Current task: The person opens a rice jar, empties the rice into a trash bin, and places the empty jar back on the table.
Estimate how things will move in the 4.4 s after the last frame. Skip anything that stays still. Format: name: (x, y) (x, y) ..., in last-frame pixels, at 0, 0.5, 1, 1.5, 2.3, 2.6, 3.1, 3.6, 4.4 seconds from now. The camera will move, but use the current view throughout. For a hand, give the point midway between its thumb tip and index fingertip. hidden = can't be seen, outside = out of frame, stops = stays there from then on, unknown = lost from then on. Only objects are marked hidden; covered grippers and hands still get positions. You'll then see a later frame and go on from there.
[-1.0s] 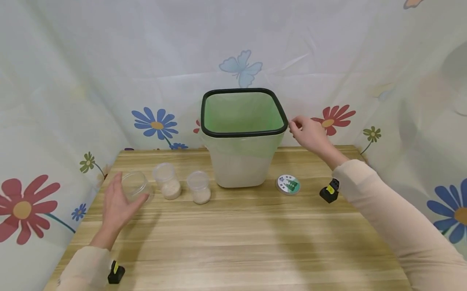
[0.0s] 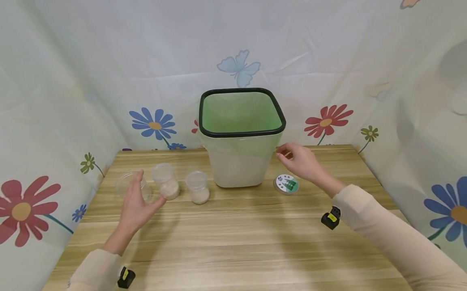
clear plastic rice jar: (167, 183) (167, 183) (167, 183) (167, 182) (167, 182) (167, 182) (167, 183) (166, 185) (181, 187)
clear plastic jar lid: (163, 171) (163, 171) (163, 171) (163, 171) (163, 171) (163, 171) (164, 171) (166, 173) (185, 175)
left hand: (160, 183) (165, 184) (169, 185) (174, 185) (174, 188) (174, 188) (174, 188) (172, 190) (185, 192)
right hand: (279, 154) (269, 165) (263, 172) (258, 175) (251, 177) (250, 175) (248, 175) (245, 176) (243, 172)

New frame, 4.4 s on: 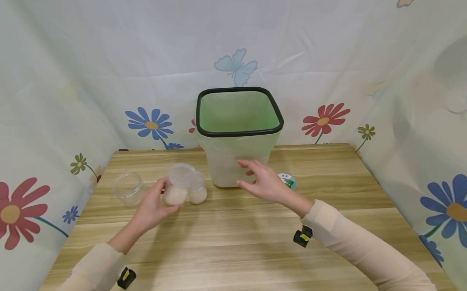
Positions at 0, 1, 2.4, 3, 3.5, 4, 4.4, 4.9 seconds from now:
clear plastic rice jar: (178, 188) (197, 178) (224, 178) (228, 177) stops
clear plastic jar lid: (182, 175) (207, 165) (239, 169) (244, 167) stops
left hand: (182, 192) (199, 182) (223, 182) (227, 180) stops
right hand: (241, 172) (235, 164) (237, 165) (243, 165) stops

